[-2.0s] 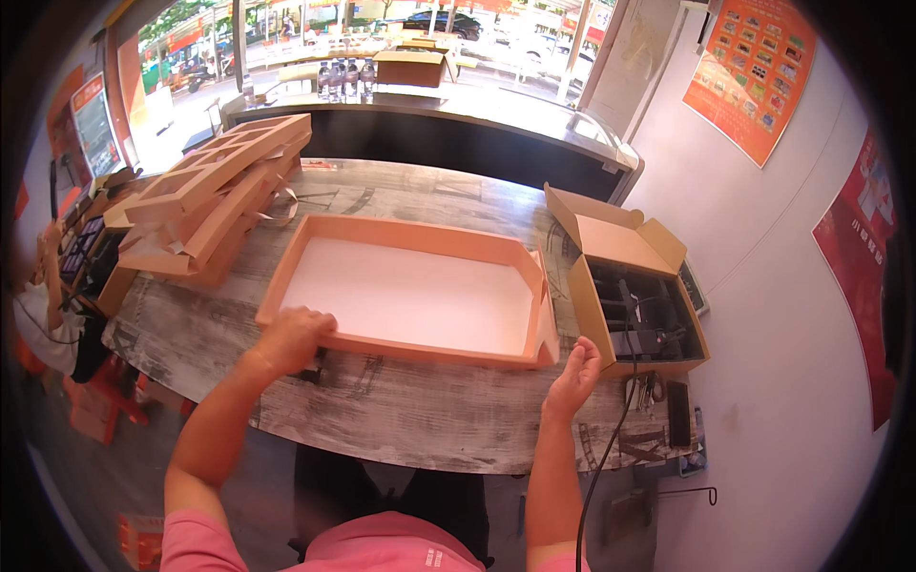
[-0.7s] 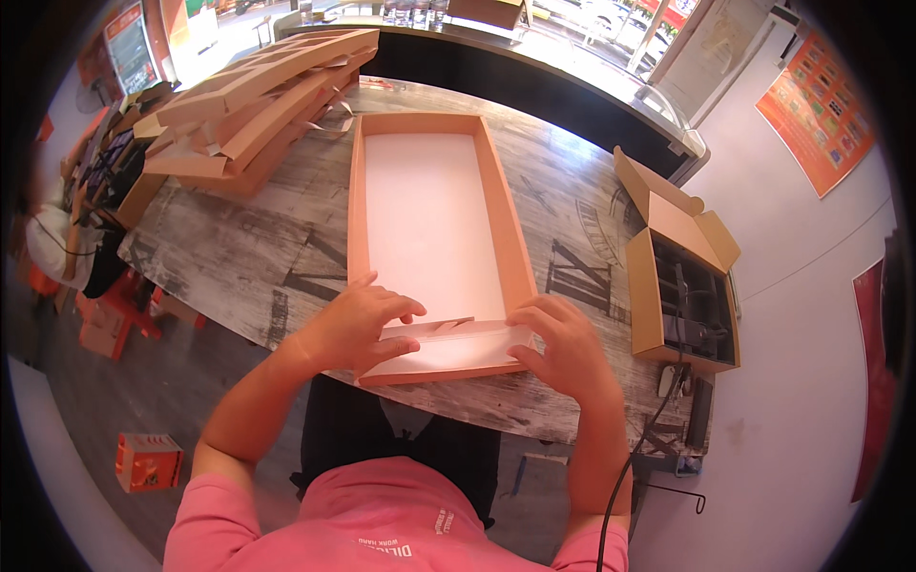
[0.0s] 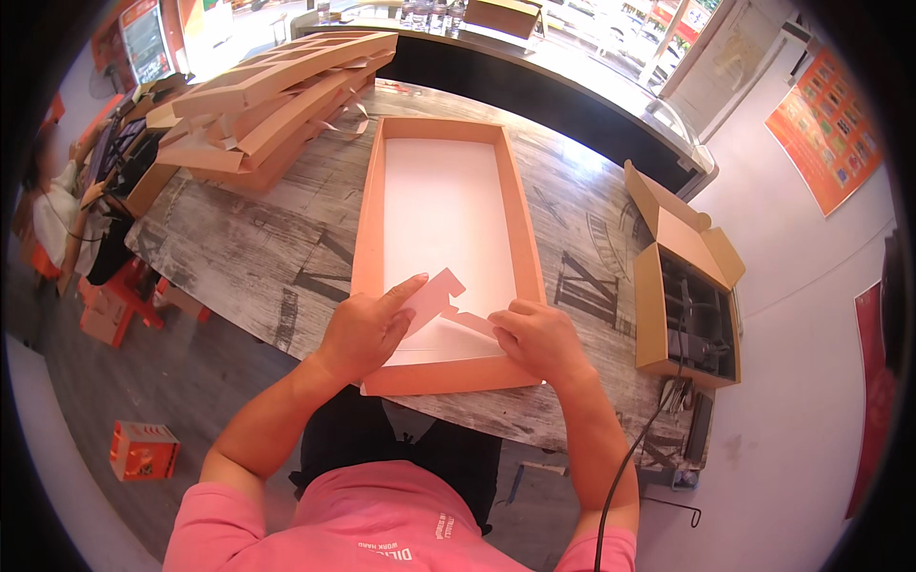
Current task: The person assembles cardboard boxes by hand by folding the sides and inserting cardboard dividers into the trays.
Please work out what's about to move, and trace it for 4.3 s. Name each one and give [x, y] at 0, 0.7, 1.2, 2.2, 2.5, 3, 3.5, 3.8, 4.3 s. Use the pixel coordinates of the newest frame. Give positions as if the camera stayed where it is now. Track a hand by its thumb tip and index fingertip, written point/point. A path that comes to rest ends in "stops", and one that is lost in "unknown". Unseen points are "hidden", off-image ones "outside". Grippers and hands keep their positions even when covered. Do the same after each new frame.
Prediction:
orange cardboard tray with white base: [447, 236] [447, 240] [446, 234] [454, 233] [455, 235] [463, 229] [468, 222] stops
left hand: [408, 316]/[424, 279] [410, 329]/[443, 316] [409, 332]/[444, 323] [386, 349]/[403, 331] [350, 368]/[380, 331] [358, 371]/[367, 331] [370, 334]/[354, 325] [368, 328]/[354, 317] [371, 325]/[369, 313]
right hand: [502, 328]/[497, 322] [500, 329]/[497, 327] [518, 333]/[512, 333] [516, 398]/[511, 340] [539, 388]/[535, 337] [542, 362]/[550, 324] [530, 362]/[539, 328] [531, 359]/[537, 333] [530, 361]/[530, 340]

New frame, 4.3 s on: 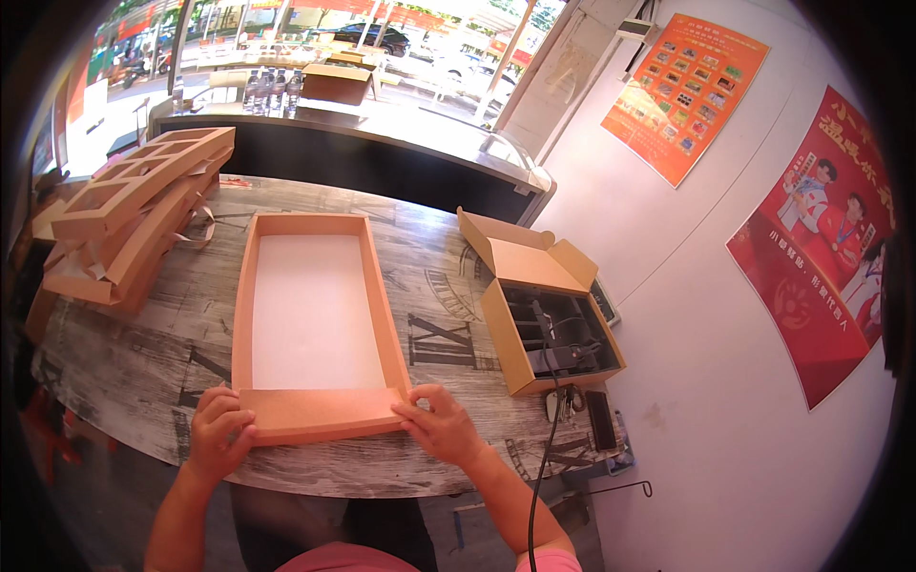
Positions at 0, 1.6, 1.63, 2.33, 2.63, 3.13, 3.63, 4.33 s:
left hand: [255, 429]/[250, 419] [310, 445]/[293, 428] [311, 446]/[294, 429] [310, 444]/[286, 431] [309, 449]/[285, 429] [297, 445]/[275, 426] [308, 438]/[278, 417] [300, 411]/[288, 377]
right hand: [405, 423]/[397, 405] [358, 435]/[363, 411] [356, 435]/[363, 413] [358, 438]/[364, 421] [360, 439]/[361, 421] [381, 422]/[371, 412] [364, 435]/[370, 413] [369, 420]/[385, 399]

